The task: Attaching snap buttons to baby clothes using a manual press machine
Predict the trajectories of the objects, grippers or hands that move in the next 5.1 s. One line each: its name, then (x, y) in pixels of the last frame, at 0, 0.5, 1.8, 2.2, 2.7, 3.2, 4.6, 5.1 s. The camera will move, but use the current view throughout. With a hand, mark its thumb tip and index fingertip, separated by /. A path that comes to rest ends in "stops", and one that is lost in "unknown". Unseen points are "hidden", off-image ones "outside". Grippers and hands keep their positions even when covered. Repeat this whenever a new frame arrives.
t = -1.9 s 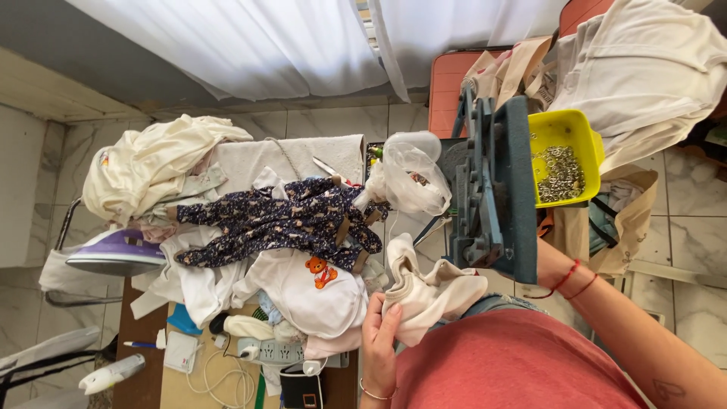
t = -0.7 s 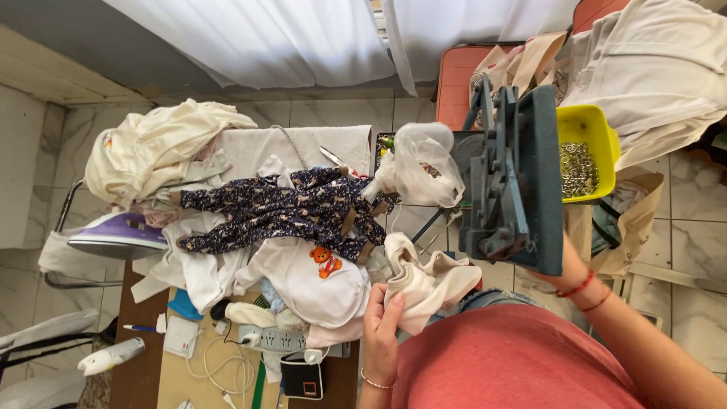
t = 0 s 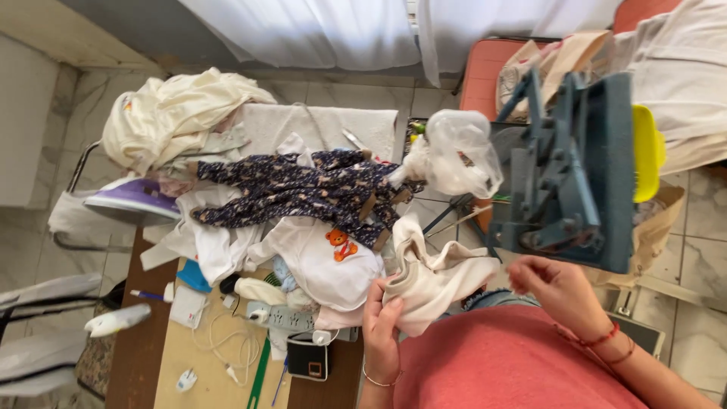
pale cream baby garment: (434, 278) (324, 262) (316, 248) (324, 253) (315, 247) (316, 248) (345, 275) (511, 284)
left hand: (398, 300)/(403, 292) (302, 323)/(294, 323) (313, 278)/(307, 268) (306, 282)/(300, 282) (312, 284)/(309, 283) (304, 274)/(304, 274) (350, 286)/(351, 283) (479, 254)/(478, 260)
right hand: (514, 266)/(512, 280) (369, 255)/(367, 244) (332, 264)/(327, 263) (362, 254)/(358, 249) (318, 273)/(316, 270) (318, 265)/(322, 265) (365, 284)/(364, 283) (518, 263)/(517, 272)

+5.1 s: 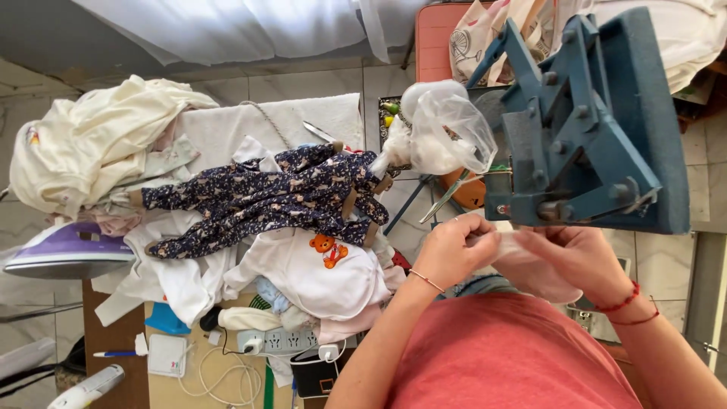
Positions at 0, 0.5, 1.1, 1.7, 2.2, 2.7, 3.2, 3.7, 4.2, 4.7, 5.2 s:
pale cream baby garment: (525, 261) (517, 239) (512, 234) (509, 224) (483, 301) (542, 290) (572, 288) (588, 280) (581, 285) (575, 291) (554, 289)
left hand: (490, 238)/(489, 244) (496, 207)/(489, 220) (489, 210)/(487, 216) (486, 206)/(486, 212) (489, 346)/(474, 341) (558, 324)/(543, 310) (610, 327)/(604, 319) (588, 295)/(581, 299) (546, 300)/(566, 306) (564, 303)/(569, 309) (548, 312)/(562, 306)
right hand: (524, 236)/(523, 246) (525, 217)/(511, 196) (525, 219)/(517, 198) (530, 220)/(524, 197) (527, 343)/(516, 342) (584, 323)/(567, 319) (619, 318)/(617, 315) (638, 189)/(626, 176) (554, 128)/(558, 130) (561, 126)/(555, 123) (505, 148)/(504, 145)

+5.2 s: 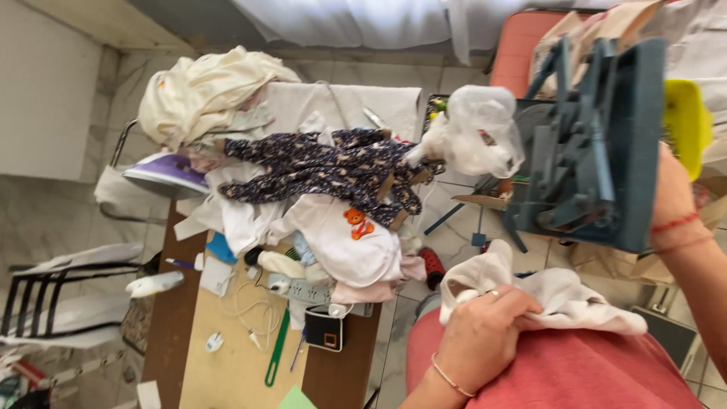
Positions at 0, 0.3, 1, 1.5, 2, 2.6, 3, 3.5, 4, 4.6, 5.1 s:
pale cream baby garment: (534, 295) (526, 295) (535, 281) (538, 285) (533, 284) (529, 282) (529, 282) (510, 279) (512, 274) (515, 295) (518, 300)
left hand: (522, 315)/(535, 313) (508, 302)/(527, 312) (539, 310)/(528, 303) (540, 316)/(530, 307) (537, 313)/(527, 306) (537, 311)/(528, 303) (539, 312)/(528, 303) (503, 290)/(511, 305) (485, 294)/(494, 306) (528, 333)/(504, 318) (516, 341)/(513, 328)
right hand: (545, 164)/(546, 162) (514, 172)/(516, 171) (558, 191)/(562, 194) (636, 137)/(636, 132) (628, 137)/(641, 145) (586, 229)/(586, 228) (563, 228)/(553, 217) (588, 284)/(550, 266) (601, 274)/(594, 252) (584, 340)/(569, 322) (621, 324)/(598, 333)

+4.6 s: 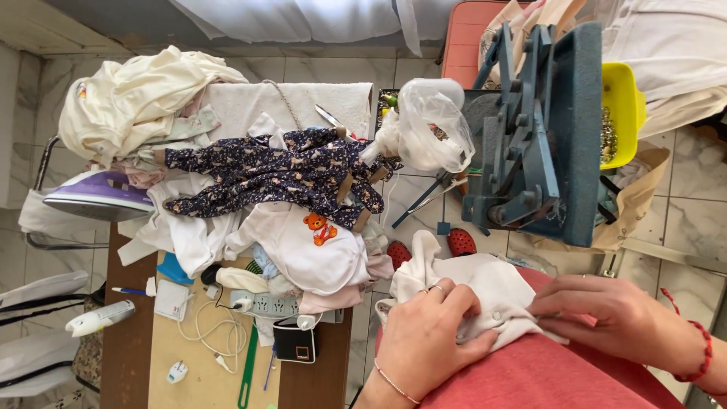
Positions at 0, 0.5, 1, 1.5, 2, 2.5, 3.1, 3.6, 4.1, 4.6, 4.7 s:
pale cream baby garment: (477, 291) (481, 295) (476, 290) (477, 292) (473, 287) (467, 288) (473, 281) (473, 284) (469, 273) (483, 249) (491, 244)
left hand: (492, 329)/(468, 317) (480, 341)/(476, 327) (471, 337)/(476, 333) (502, 333)/(479, 329) (518, 341)/(488, 345) (505, 340)/(477, 328) (508, 320)/(480, 319) (499, 339)/(478, 324) (506, 304)/(500, 308) (475, 237)/(474, 244) (472, 225)/(471, 237)
right hand: (545, 328)/(530, 312) (578, 307)/(557, 317) (558, 292)/(551, 288) (543, 332)/(549, 324) (519, 331)/(509, 331) (510, 319)/(505, 326) (517, 317)/(510, 325) (520, 322)/(510, 327) (529, 311)/(503, 313) (510, 248)/(493, 230) (515, 236)/(489, 215)

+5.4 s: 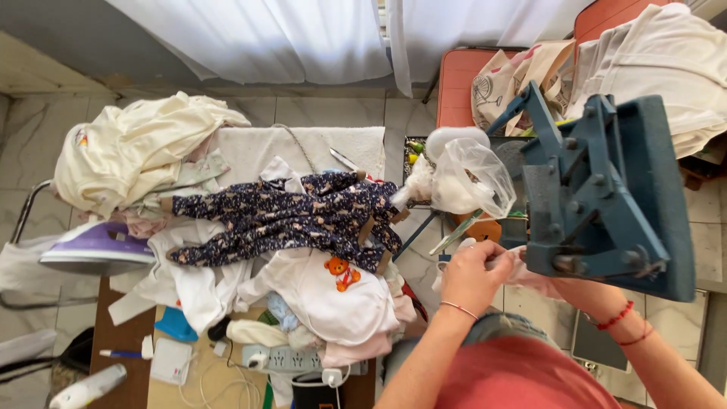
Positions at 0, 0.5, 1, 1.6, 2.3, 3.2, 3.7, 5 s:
pale cream baby garment: (517, 268) (509, 259) (503, 269) (441, 374) (515, 359) (524, 348) (527, 350) (479, 332)
left hand: (510, 259)/(506, 260) (497, 253)/(496, 258) (494, 256)/(496, 255) outside (545, 395)/(550, 387) (559, 391)/(539, 384) (526, 370)/(492, 363) (431, 366)/(427, 345)
right hand: (531, 252)/(507, 241) (556, 263)/(534, 245) (548, 257)/(528, 246) outside outside/(565, 398) (573, 402)/(556, 381) (578, 400)/(561, 385) (554, 330)/(552, 316)

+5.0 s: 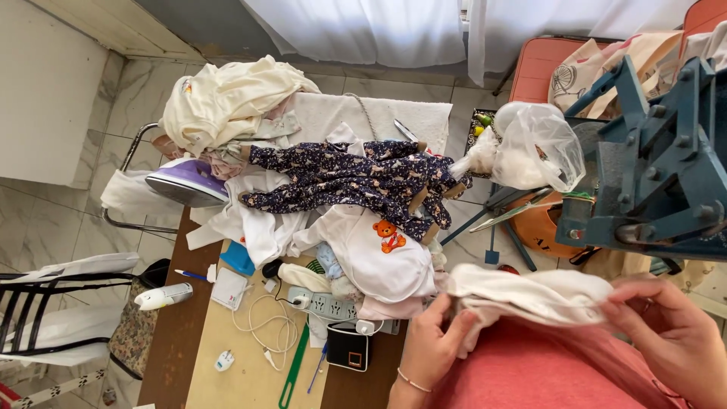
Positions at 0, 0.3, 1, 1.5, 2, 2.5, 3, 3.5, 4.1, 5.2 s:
pale cream baby garment: (525, 298) (449, 275) (381, 230) (383, 228) (389, 239) (399, 253) stops
left hand: (472, 315)/(469, 302) (398, 295)/(373, 279) (350, 233)/(348, 239) (349, 249)/(343, 246) (398, 287)/(392, 279) (416, 313)/(413, 305) (691, 380)/(680, 383) (718, 388)/(709, 390) (711, 394)/(697, 392) (701, 390)/(688, 387)
right hand: (608, 311)/(608, 297) (526, 259)/(520, 247) (424, 223)/(431, 217) (424, 224)/(431, 213) (498, 268)/(494, 265) (666, 334)/(653, 330) outside/(725, 366) outside outside outside

